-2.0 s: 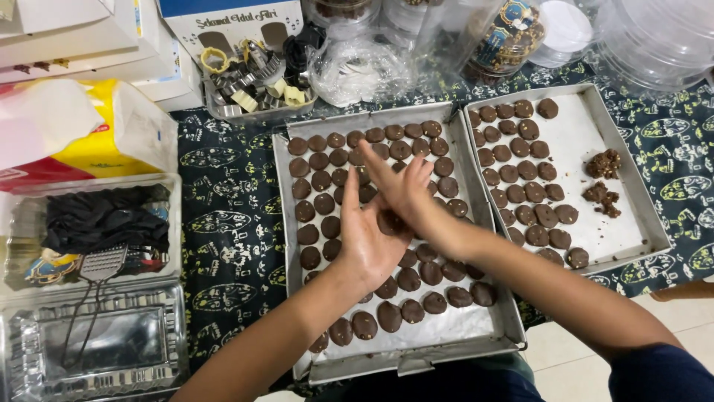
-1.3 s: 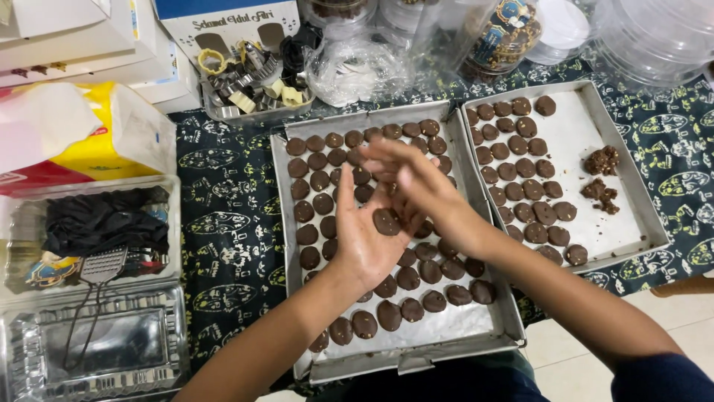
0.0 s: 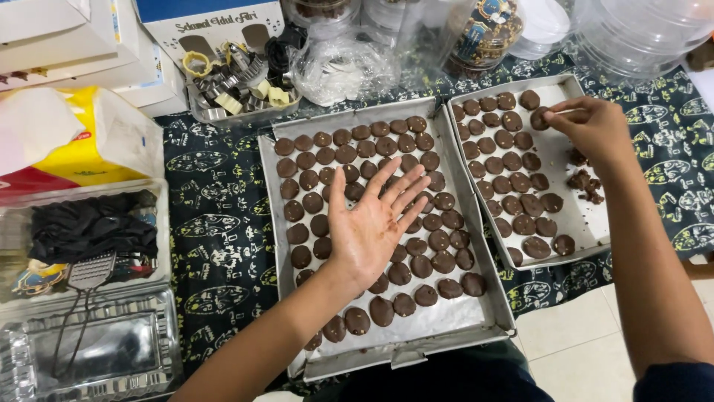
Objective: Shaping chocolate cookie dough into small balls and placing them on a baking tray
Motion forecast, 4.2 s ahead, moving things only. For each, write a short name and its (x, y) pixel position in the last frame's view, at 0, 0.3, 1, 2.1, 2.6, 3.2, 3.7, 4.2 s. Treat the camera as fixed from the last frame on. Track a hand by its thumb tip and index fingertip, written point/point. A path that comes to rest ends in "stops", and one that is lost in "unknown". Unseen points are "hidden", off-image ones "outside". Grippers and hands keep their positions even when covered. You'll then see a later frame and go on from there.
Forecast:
round chocolate dough cookie: (586, 185) (586, 185) (586, 185) (586, 190) (619, 165) (376, 212) hidden hidden
left hand: (338, 169)/(402, 156) (338, 170)/(401, 157) (343, 170)/(401, 159) (343, 171)/(401, 161) (344, 170)/(400, 163) (369, 172)/(420, 177) (403, 182)/(412, 168) (409, 187)/(418, 166)
right hand: (548, 120)/(553, 115) (540, 117)/(543, 114) (549, 107)/(545, 94) (591, 201)/(591, 188) (610, 170)/(619, 160) (385, 247)/(373, 211) (457, 216)/(445, 196) (581, 208)/(576, 172)

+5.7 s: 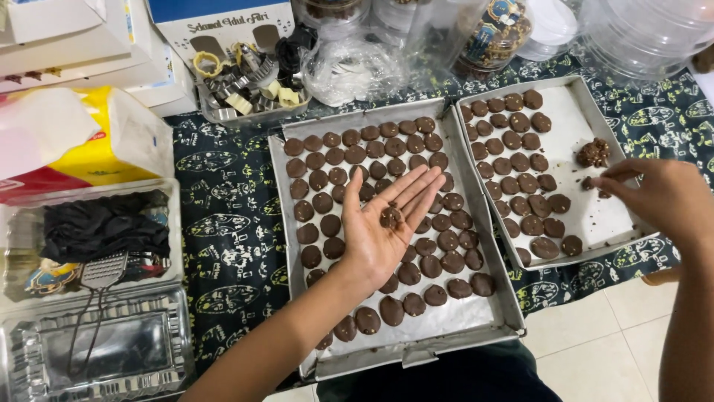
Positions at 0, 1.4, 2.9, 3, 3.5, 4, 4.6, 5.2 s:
left hand: (359, 168)/(425, 169) (354, 168)/(412, 174) (347, 168)/(430, 173) (351, 169)/(434, 174) (341, 173)/(423, 173) (345, 169)/(407, 174) (346, 170)/(417, 173) (342, 173)/(413, 170)
right hand: (594, 182)/(603, 179) (388, 246)/(376, 206) (437, 270)/(395, 233) (426, 254)/(386, 201) (432, 268)/(392, 234) (403, 278)/(373, 230) (401, 240)/(373, 208) (402, 250)/(384, 198)

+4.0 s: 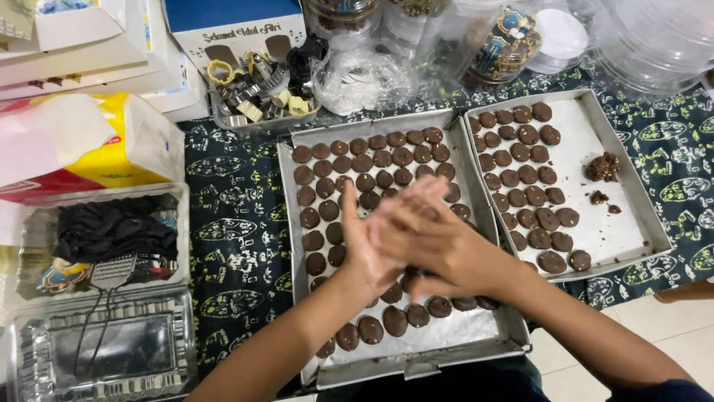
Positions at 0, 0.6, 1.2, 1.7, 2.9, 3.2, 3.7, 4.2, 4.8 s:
round chocolate dough cookie: hidden hidden hidden hidden hidden (392, 232) (391, 232) (491, 179) (559, 163)
left hand: (351, 180)/(413, 186) (352, 181)/(422, 185) (348, 183)/(418, 182) (346, 183)/(421, 184) (351, 173)/(422, 172) (351, 170)/(419, 178) (348, 177)/(413, 171) (359, 178)/(418, 172) (361, 177)/(419, 170)
right hand: (406, 289)/(377, 240) (404, 251)/(378, 219) (406, 261)/(389, 209) (432, 259)/(399, 227) (376, 270)/(347, 181) (456, 173)/(373, 147) (403, 241)/(396, 224) (497, 186)/(493, 159) (571, 163)/(572, 160)

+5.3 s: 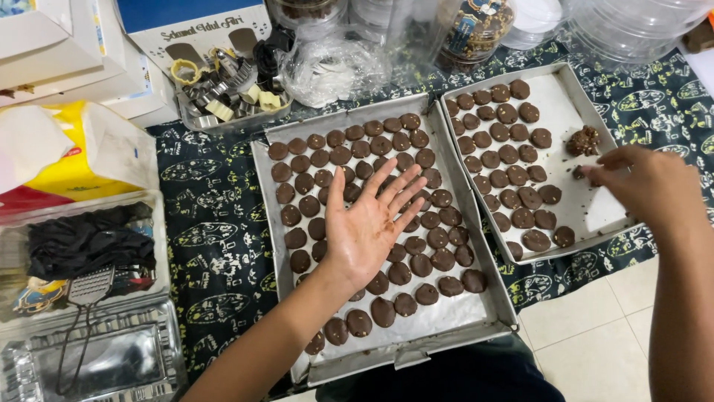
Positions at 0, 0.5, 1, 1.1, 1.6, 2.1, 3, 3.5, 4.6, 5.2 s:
round chocolate dough cookie: (580, 172) (589, 166) (595, 180) (595, 182) (598, 175) (593, 169) (585, 160) (506, 176) hidden hidden
left hand: (337, 169)/(398, 156) (336, 169)/(398, 156) (336, 170)/(397, 157) (335, 170)/(396, 157) (336, 169)/(397, 156) (336, 168)/(398, 156) (335, 169)/(395, 155) (340, 167)/(402, 159) (354, 176)/(406, 171) (354, 175)/(409, 163)
right hand: (583, 166)/(598, 164) (588, 172)/(590, 162) (597, 188)/(599, 175) (592, 193)/(597, 176) (602, 169)/(598, 167) (591, 155)/(601, 132) (590, 167)/(591, 159) (523, 178)/(508, 167) (384, 237)/(383, 234) (371, 282)/(353, 237)

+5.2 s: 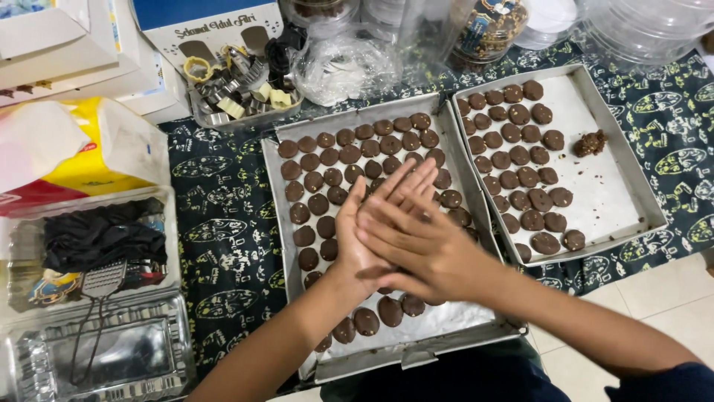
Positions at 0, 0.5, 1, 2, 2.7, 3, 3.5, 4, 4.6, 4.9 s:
left hand: (362, 174)/(417, 163) (364, 172)/(421, 174) (356, 175)/(425, 172) (344, 174)/(428, 178) (335, 170)/(428, 176) (339, 170)/(428, 173) (339, 173)/(414, 175) (337, 172)/(411, 167) (334, 173)/(396, 179) (337, 177)/(396, 166)
right hand: (378, 279)/(360, 235) (397, 263)/(373, 215) (422, 275)/(383, 235) (414, 265)/(377, 213) (417, 300)/(373, 238) (424, 302)/(378, 242) (410, 283)/(373, 212) (423, 272)/(385, 217) (445, 231)/(386, 171) (378, 269)/(349, 182)

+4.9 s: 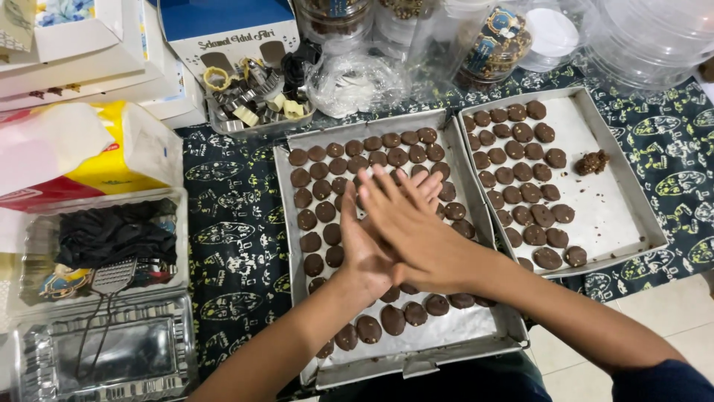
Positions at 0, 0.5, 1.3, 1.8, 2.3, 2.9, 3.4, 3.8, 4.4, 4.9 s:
round chocolate dough cookie: hidden hidden hidden (389, 234) (432, 229) (564, 182) stops
small pinch of chocolate dough: hidden hidden hidden hidden hidden hidden hidden hidden (611, 166) (624, 154)
left hand: (348, 185)/(404, 177) (347, 190)/(397, 165) (350, 189)/(397, 172) (343, 182)/(405, 176) (341, 183)/(409, 171) (347, 180)/(414, 168) stops
right hand: (387, 274)/(361, 190) (362, 290)/(340, 195) (373, 261)/(359, 176) (404, 238)/(387, 219) (438, 232)/(437, 210) (572, 181)/(576, 177) (605, 174)/(592, 145) (595, 165)/(596, 158) (595, 174)/(601, 155) (620, 160)/(626, 148)

